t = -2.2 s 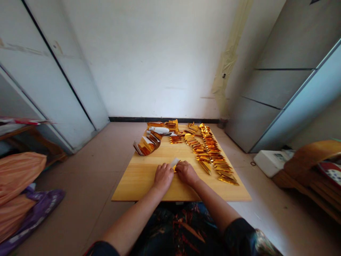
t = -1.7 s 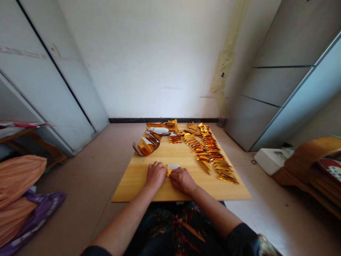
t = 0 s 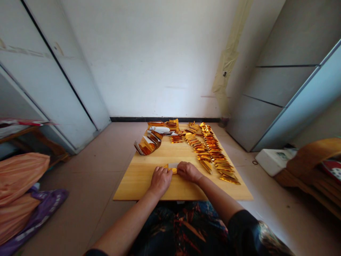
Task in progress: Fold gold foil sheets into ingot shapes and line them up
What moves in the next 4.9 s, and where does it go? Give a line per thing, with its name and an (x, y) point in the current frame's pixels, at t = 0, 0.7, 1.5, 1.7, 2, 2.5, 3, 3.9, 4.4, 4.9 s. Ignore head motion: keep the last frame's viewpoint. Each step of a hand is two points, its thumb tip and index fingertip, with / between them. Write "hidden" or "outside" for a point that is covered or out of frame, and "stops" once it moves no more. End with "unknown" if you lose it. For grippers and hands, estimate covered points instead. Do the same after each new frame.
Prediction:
left hand: (170, 173)/(169, 175) (169, 175)/(170, 176) (170, 178)/(173, 176) (170, 179)/(173, 176) (170, 178)/(173, 175) (170, 177)/(174, 172) (171, 177)/(174, 173) (169, 172)/(170, 172) (167, 171)/(169, 171) (167, 170)/(171, 169)
right hand: (178, 171)/(179, 174) (180, 171)/(178, 172) (177, 168)/(179, 169) (177, 168)/(179, 169) (178, 168)/(179, 168) (178, 168)/(179, 168) (179, 169)/(179, 168) (177, 174)/(176, 175) (173, 178)/(172, 174) (172, 178)/(171, 174)

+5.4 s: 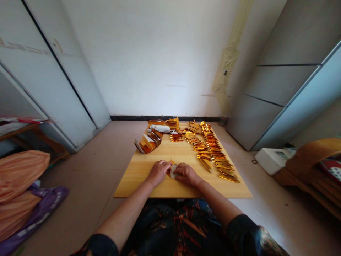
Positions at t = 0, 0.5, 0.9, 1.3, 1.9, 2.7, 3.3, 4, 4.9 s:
right hand: (176, 178)/(173, 175) (176, 176)/(175, 176) (173, 178)/(170, 175) (175, 179)/(172, 175) (178, 176)/(176, 172) (177, 173)/(174, 174) (174, 172)/(174, 172) (174, 170)/(175, 171) (176, 171)/(177, 170)

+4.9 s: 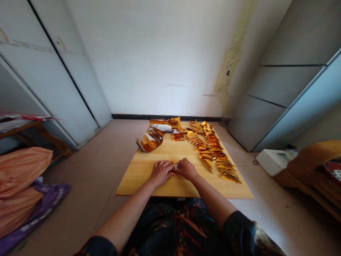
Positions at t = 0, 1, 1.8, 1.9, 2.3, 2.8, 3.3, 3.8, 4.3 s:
left hand: (172, 173)/(174, 171) (174, 173)/(175, 171) (169, 170)/(171, 172) (170, 170)/(171, 172) (170, 169)/(170, 172) (170, 168)/(171, 169) (166, 166)/(169, 167) (168, 163)/(168, 163) (169, 162)/(168, 163)
right hand: (177, 170)/(178, 169) (181, 170)/(178, 170) (177, 172)/(179, 173) (178, 172)/(179, 174) (177, 172)/(177, 173) (176, 171)/(176, 171) (180, 166)/(180, 169) (181, 163)/(182, 165) (182, 162)/(183, 163)

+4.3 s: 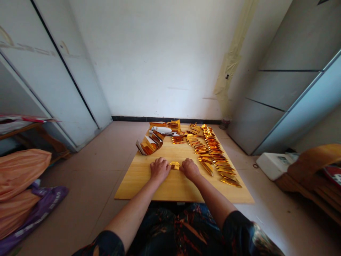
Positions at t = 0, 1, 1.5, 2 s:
right hand: (181, 165)/(182, 166) (183, 166)/(183, 166) (177, 165)/(174, 165) (177, 167)/(175, 168)

